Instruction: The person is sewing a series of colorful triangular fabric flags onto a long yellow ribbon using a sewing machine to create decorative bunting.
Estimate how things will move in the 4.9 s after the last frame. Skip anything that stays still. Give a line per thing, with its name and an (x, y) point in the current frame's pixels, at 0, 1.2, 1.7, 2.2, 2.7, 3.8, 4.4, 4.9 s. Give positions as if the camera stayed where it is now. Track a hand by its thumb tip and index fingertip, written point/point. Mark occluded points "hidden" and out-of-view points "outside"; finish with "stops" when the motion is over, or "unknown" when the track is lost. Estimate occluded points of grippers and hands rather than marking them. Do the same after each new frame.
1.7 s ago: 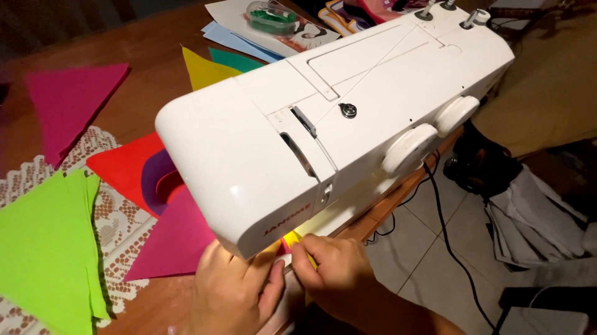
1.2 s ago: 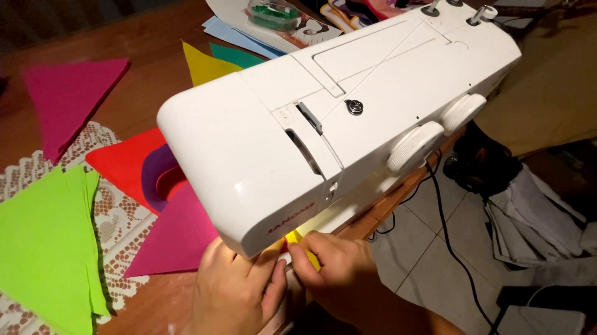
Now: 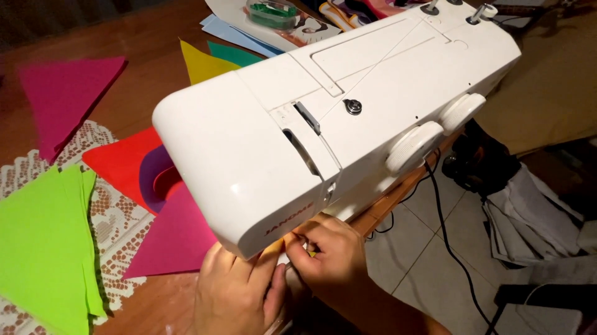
yellow bunting ribbon: (310, 251) (301, 276) (289, 243) (293, 238) (298, 233) (288, 237) (281, 242) (290, 246)
magenta triangular flag: (173, 241) (173, 239) (172, 242) (171, 243) (169, 246) (159, 244) (150, 232) (153, 225)
left hand: (282, 264)/(283, 237) (284, 271)/(283, 240) (286, 274)/(281, 241) (281, 275)/(281, 241) (278, 274)/(281, 243) (275, 277)/(279, 239) (275, 278)/(273, 230) (275, 275)/(265, 232)
right hand: (293, 237)/(293, 241) (291, 238)/(300, 246) (288, 234)/(292, 235) (286, 238)/(297, 248) (300, 247)/(301, 253) (307, 257)/(296, 249) (291, 255)/(305, 266) (272, 246)/(306, 250)

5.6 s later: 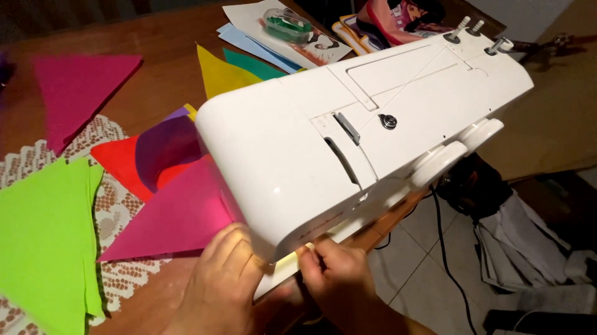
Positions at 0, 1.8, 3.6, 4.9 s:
magenta triangular flag: (177, 216) hidden (165, 218) (174, 221)
right hand: (303, 250)/(321, 268) (404, 207)/(423, 185) (402, 203)/(433, 181) (300, 291)/(306, 264)

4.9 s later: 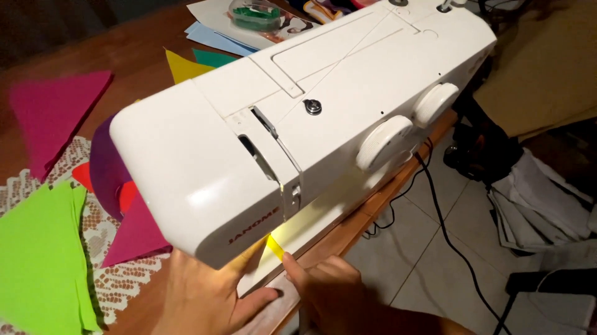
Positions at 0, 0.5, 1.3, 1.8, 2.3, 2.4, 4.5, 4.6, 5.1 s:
yellow bunting ribbon: (275, 247) (275, 245) (274, 236) (271, 238) (264, 241) (259, 244) hidden hidden hidden
magenta triangular flag: (137, 234) (126, 242) (132, 240) (136, 228) (143, 215) (148, 210) stops
left hand: (276, 293)/(264, 236) (279, 289)/(259, 236) (279, 296)/(262, 234) (269, 307)/(245, 254) (268, 299)/(242, 262) (264, 298)/(238, 269) outside outside outside
right hand: (284, 284)/(286, 258) (303, 275)/(285, 256) (284, 259)/(275, 237) (277, 253)/(285, 266) (271, 251)/(287, 258) (272, 251)/(288, 257) unknown

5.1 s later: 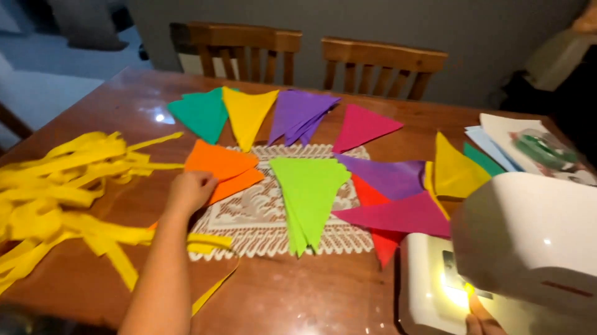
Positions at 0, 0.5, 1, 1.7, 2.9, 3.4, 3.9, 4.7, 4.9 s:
yellow bunting ribbon: hidden (471, 302) (476, 326) (476, 326) (476, 326) (476, 326) (476, 326) (479, 310) (482, 311)
orange triangular flag: (215, 167) (217, 168) (224, 167) (217, 166) (363, 323) (378, 318) outside (452, 329) outside
left hand: (214, 180)/(212, 185) (212, 181)/(210, 184) (211, 186)/(220, 190) (214, 181)/(220, 179) (130, 114)/(126, 88) (362, 292)/(366, 288) (425, 293)/(419, 302) (454, 306)/(454, 294) (466, 318)/(474, 310)

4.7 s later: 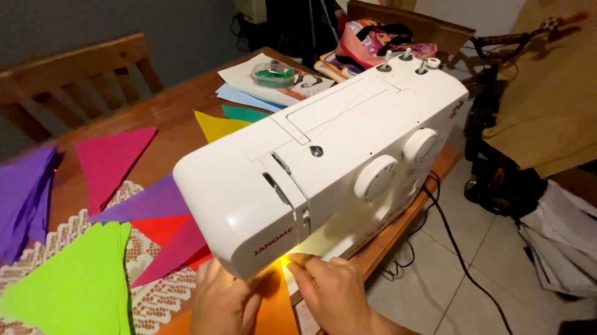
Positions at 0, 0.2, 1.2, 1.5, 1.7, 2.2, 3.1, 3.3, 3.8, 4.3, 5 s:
orange triangular flag: (271, 307) (277, 309) (293, 312) (288, 309) (290, 305) (289, 298) (283, 303) (287, 304) (287, 302) (289, 294) (278, 290)
left hand: (268, 278)/(263, 267) (277, 283)/(278, 269) (291, 299)/(277, 265) (294, 309)/(279, 267) (296, 309)/(277, 268) (294, 304)/(273, 261) (289, 299)/(276, 261) (294, 301)/(276, 263) (286, 274)/(286, 264) (282, 271)/(283, 263) (275, 271)/(279, 262)
right hand: (291, 268)/(297, 265) (292, 268)/(295, 261) (309, 296)/(297, 268) (305, 293)/(292, 269) (304, 284)/(293, 268) (309, 276)/(288, 261) (302, 285)/(291, 260) (306, 291)/(298, 262) outside/(291, 260) (311, 285)/(290, 262) (298, 292)/(289, 262)

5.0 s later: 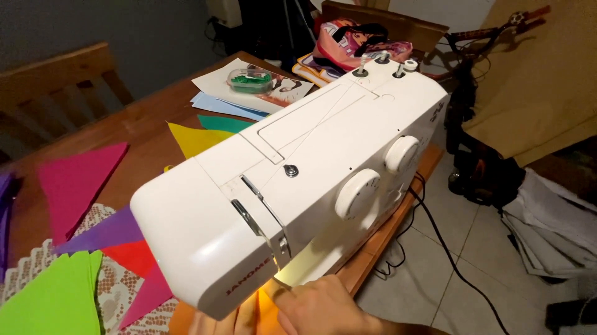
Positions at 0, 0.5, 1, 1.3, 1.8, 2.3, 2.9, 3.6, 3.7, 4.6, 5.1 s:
orange triangular flag: (265, 316) (269, 324) (274, 325) (271, 325) (262, 324) (188, 322) (186, 326) (174, 322) (175, 324) (172, 328) (166, 326)
left hand: (260, 299)/(264, 287) (261, 302)/(261, 292) (266, 292)/(268, 287) (270, 295)/(265, 282) (278, 320)/(260, 283) (278, 330)/(265, 291) (275, 300)/(269, 285) (273, 325)/(256, 277) (274, 331)/(264, 285) (273, 333)/(270, 288) (273, 328)/(260, 284)
right hand: (288, 315)/(276, 282) (295, 318)/(280, 285) (291, 318)/(276, 288) (294, 317)/(273, 287) (289, 326)/(286, 302) (298, 315)/(282, 284) (306, 317)/(276, 285) (290, 319)/(285, 301) (298, 310)/(285, 286) (283, 331)/(276, 293) (305, 307)/(273, 285)

